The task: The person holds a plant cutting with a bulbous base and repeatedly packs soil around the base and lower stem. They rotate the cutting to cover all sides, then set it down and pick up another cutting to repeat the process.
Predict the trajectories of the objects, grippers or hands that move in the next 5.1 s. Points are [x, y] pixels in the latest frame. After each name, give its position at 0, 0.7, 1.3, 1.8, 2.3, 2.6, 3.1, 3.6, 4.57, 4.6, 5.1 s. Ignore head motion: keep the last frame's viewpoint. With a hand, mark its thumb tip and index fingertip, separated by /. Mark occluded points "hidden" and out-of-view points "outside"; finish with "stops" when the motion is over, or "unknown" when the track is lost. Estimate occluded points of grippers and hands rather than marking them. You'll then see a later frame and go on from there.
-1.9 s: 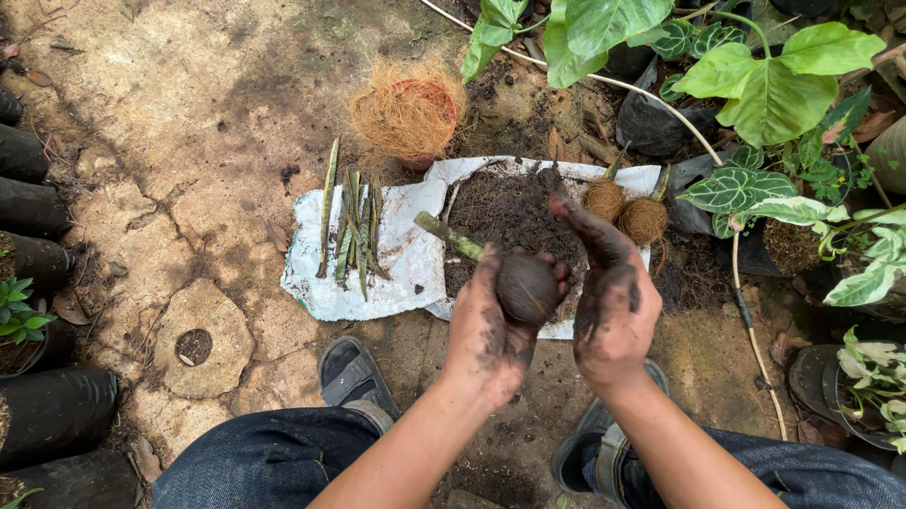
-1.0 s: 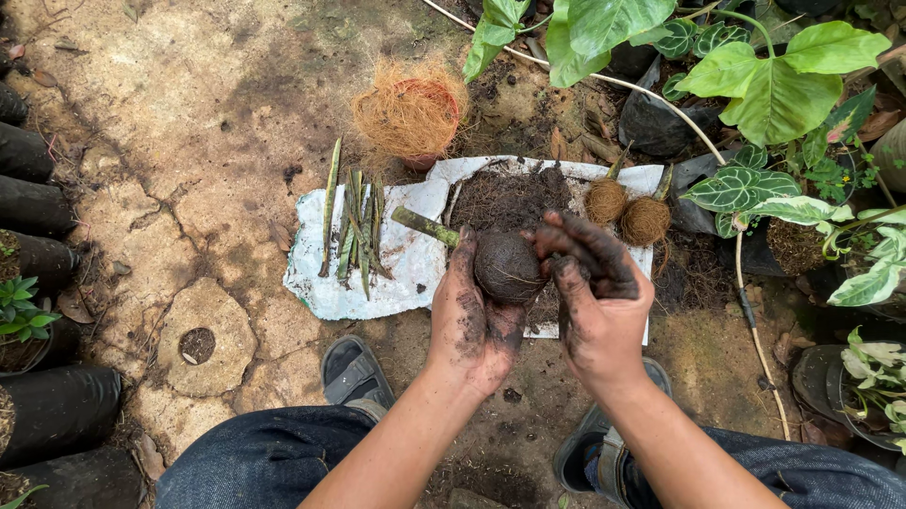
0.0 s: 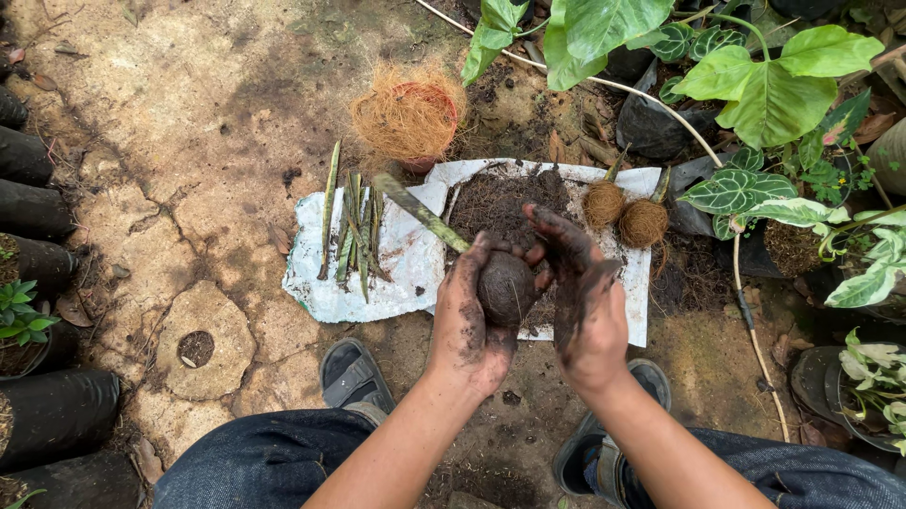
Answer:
green plant cutting with dark soil ball: [500, 280] [523, 294] [531, 290] [530, 298] [539, 297] [543, 298] [538, 291] [547, 312] [550, 315] [548, 316] [546, 294]
left hand: [479, 242]/[497, 243] [512, 251]/[539, 275] [507, 252]/[529, 262] [533, 265]/[547, 270] [541, 271]/[549, 280] [519, 259]/[552, 257] [499, 255]/[543, 253] [507, 242]/[562, 263] [521, 248]/[563, 265] [522, 247]/[565, 265] [582, 316]/[550, 255]
right hand: [610, 267]/[544, 218] [609, 303]/[564, 199] [660, 262]/[600, 191] [556, 332]/[548, 211] [579, 311]/[561, 204] [651, 261]/[587, 198] [650, 263]/[594, 194] [566, 234]/[546, 219] [584, 231]/[566, 222] [585, 231]/[567, 222] [576, 229]/[565, 221]

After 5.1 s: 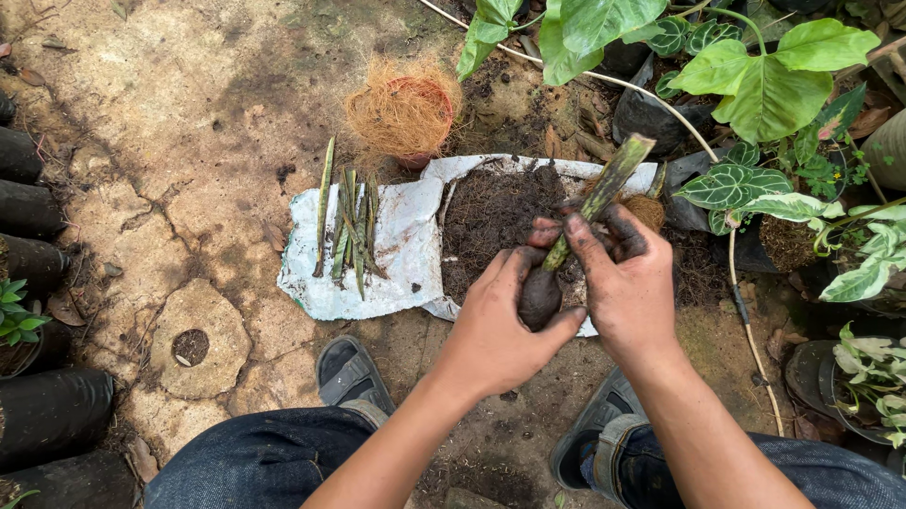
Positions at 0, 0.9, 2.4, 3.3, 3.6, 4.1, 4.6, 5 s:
green plant cutting with dark soil ball: [542, 290] [552, 313] [544, 338] [543, 346] [546, 343] [540, 353] [554, 333] [542, 344]
left hand: [578, 312]/[546, 251] [563, 281]/[570, 271] [544, 288]/[571, 305] [541, 293]/[562, 318] [541, 288]/[571, 308] [537, 298]/[554, 339] [553, 289]/[578, 303] [541, 292]/[576, 310]
right hand: [572, 225]/[561, 216] [580, 226]/[566, 215] [570, 236]/[551, 233] [567, 240]/[549, 241] [574, 243]/[555, 244] [568, 249]/[545, 230] [567, 235]/[547, 233] [586, 256]/[560, 237]

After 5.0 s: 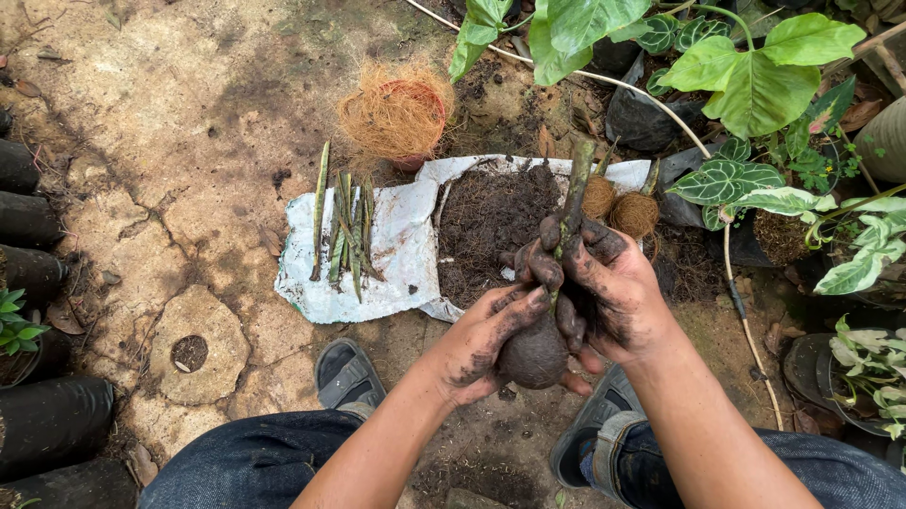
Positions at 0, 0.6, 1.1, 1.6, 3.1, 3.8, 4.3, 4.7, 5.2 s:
green plant cutting with dark soil ball: [537, 342] [539, 343] [534, 355] [540, 363] [536, 342] [530, 342] [528, 317] [527, 323] [532, 311]
left hand: [534, 291]/[569, 308] [550, 290]/[568, 314] [556, 310]/[571, 319] [538, 316]/[560, 324] [556, 288]/[568, 313] [545, 294]/[552, 316] [524, 266]/[549, 287] [535, 278]/[551, 290] [517, 262]/[552, 292]
right hand: [578, 253]/[552, 236] [577, 239]/[548, 233] [564, 246]/[542, 238] [575, 260]/[546, 240] [562, 243]/[543, 234] [554, 241]/[533, 228] [543, 235]/[535, 226] [550, 234]/[540, 218] [566, 228]/[549, 213]

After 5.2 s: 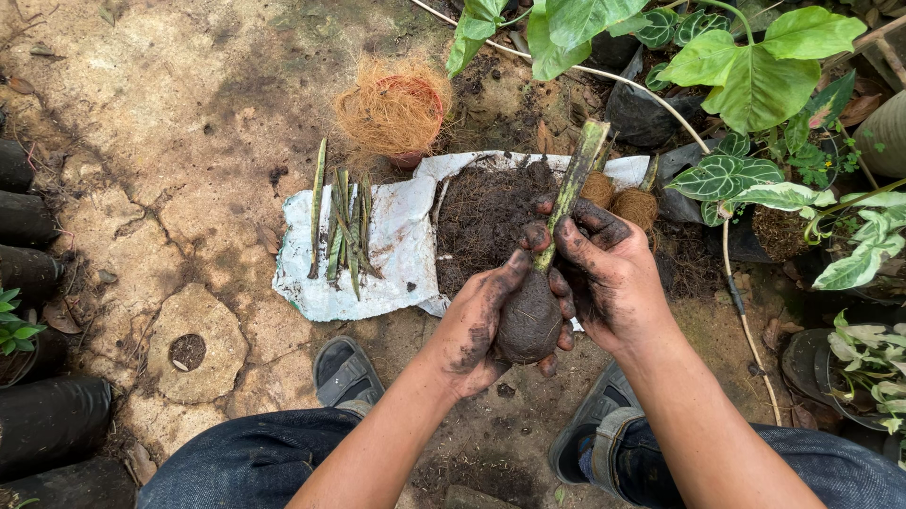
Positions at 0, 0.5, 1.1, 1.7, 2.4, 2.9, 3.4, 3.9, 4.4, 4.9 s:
green plant cutting with dark soil ball: [531, 308] [535, 311] [532, 302] [521, 288] [502, 262] [473, 251] [483, 247] [472, 242] [460, 274] [466, 279]
left hand: [515, 259]/[550, 289] [522, 252]/[561, 280] [564, 293]/[558, 292] [482, 235]/[512, 254] [535, 273]/[507, 238] [503, 242]/[489, 227] [426, 214]/[482, 204] [414, 219]/[464, 197] [419, 210]/[452, 239] [439, 219]/[462, 246]
right hand: [565, 225]/[547, 209] [573, 229]/[557, 213] [544, 241]/[549, 223] [570, 222]/[561, 206] [572, 208]/[574, 218] [562, 257]/[534, 220] [576, 258]/[544, 220] [543, 272]/[519, 236] [522, 291]/[508, 286] [518, 290]/[519, 293]

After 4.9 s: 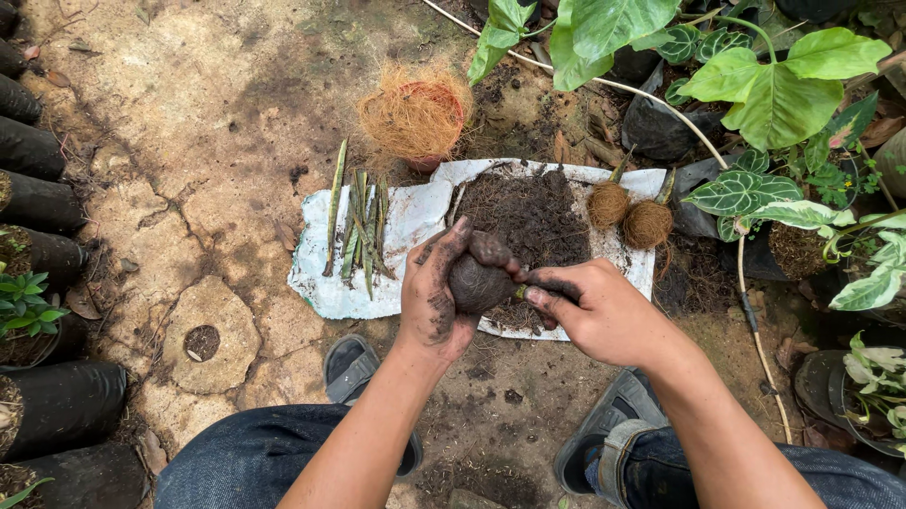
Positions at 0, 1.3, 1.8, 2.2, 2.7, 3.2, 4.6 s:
green plant cutting with dark soil ball: [481, 283] [479, 264] [480, 282] [489, 282] [489, 283] [481, 259] [485, 267]
left hand: [458, 222]/[480, 250] [425, 217]/[475, 224] [421, 226]/[486, 255] [435, 223]/[498, 248] [459, 224]/[489, 234] [430, 217]/[474, 221] [440, 222]/[482, 217]
right hand: [532, 296]/[533, 299] [537, 289]/[528, 282] [535, 300]/[538, 303] [538, 302]/[553, 320] [537, 299]/[548, 317] [522, 314]/[522, 284] [540, 299]/[534, 289]

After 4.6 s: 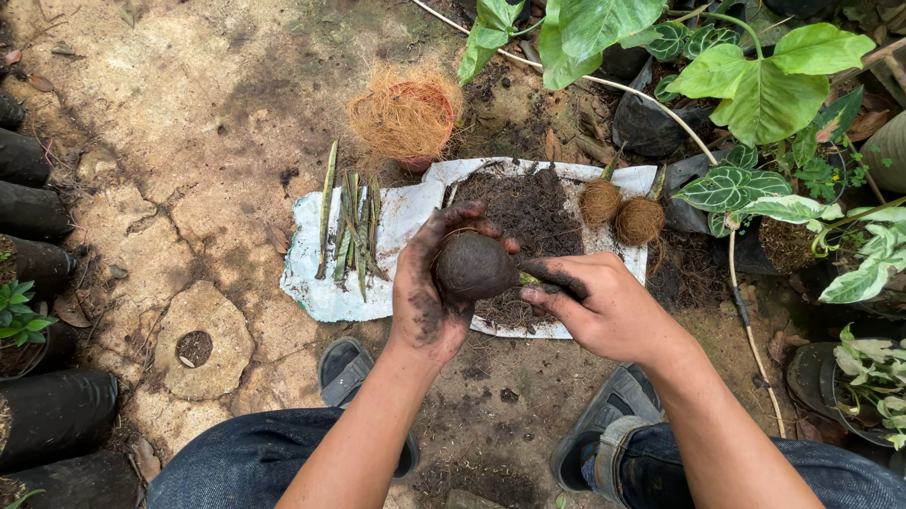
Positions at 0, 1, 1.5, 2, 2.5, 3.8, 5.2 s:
left hand: [431, 223]/[473, 217] [435, 222]/[471, 213] [425, 219]/[463, 214] [416, 219]/[456, 213] [417, 215]/[458, 213] [422, 235]/[475, 219] [447, 237]/[478, 217]
right hand: [533, 299]/[527, 289] [525, 298]/[530, 311] [518, 302]/[524, 320] [516, 308]/[504, 289] [512, 320]/[506, 282] [527, 310]/[521, 286] [545, 279]/[539, 254]

